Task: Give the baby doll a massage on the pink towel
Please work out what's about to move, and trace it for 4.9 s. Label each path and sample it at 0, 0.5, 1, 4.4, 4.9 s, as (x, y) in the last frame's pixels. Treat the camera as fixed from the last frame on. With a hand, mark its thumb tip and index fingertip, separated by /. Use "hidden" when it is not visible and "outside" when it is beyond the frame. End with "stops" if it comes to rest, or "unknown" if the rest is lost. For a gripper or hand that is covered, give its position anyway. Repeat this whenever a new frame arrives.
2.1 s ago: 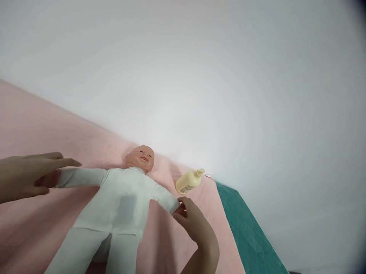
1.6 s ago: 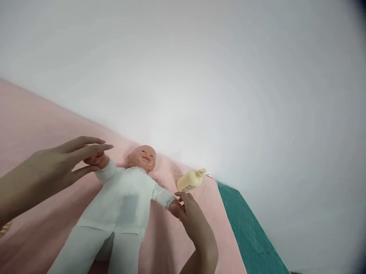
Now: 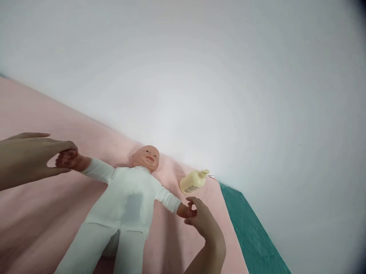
right hand: (192, 221)/(185, 202) (190, 225)/(183, 216) (175, 204)/(178, 181) (189, 199)/(187, 188) (184, 217)/(183, 205)

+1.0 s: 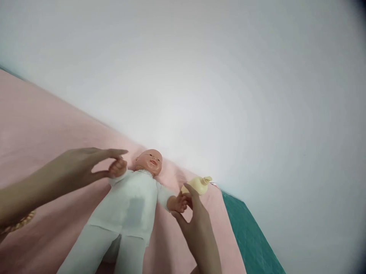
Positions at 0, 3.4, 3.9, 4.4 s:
left hand: (114, 164)/(122, 155) (90, 154)/(96, 139) unknown
right hand: (178, 211)/(181, 186) (191, 206)/(189, 195) (185, 225)/(184, 212) (190, 218)/(188, 202)

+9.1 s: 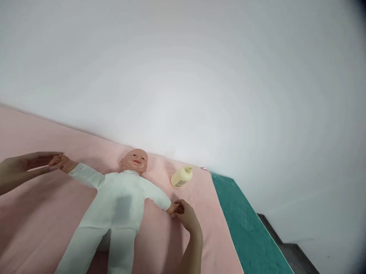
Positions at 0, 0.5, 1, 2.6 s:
baby doll in white outfit: (117, 209) (115, 212) (115, 218) (114, 212)
right hand: (176, 217)/(174, 205) (178, 208)/(182, 197) (174, 204)/(177, 197) (176, 209)/(180, 203)

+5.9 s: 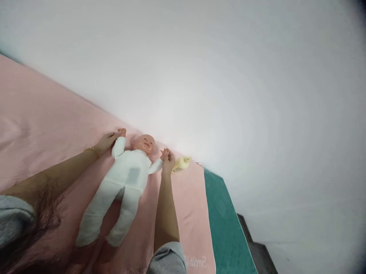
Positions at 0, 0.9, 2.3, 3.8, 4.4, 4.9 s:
right hand: (166, 148)/(171, 146) (149, 200)/(156, 192) unknown

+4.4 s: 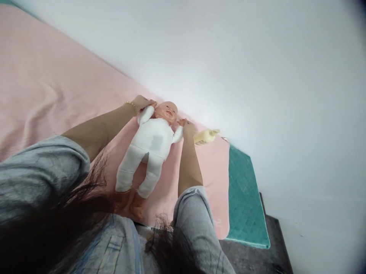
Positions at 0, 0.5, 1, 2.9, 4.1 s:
left hand: (155, 103)/(150, 106) (152, 98)/(149, 94) (128, 126)/(125, 114) (147, 95)/(145, 97) (120, 142)/(115, 127)
right hand: (184, 118)/(182, 122) (193, 121)/(193, 120) (182, 153)/(189, 144) (186, 119)/(186, 118) (175, 164)/(184, 156)

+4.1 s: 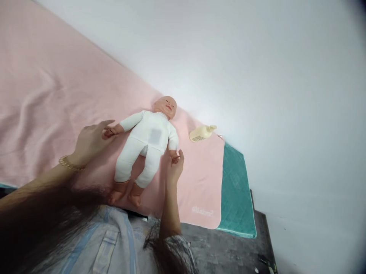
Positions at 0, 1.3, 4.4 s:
left hand: (118, 133)/(112, 118) (149, 86)/(145, 88) unknown

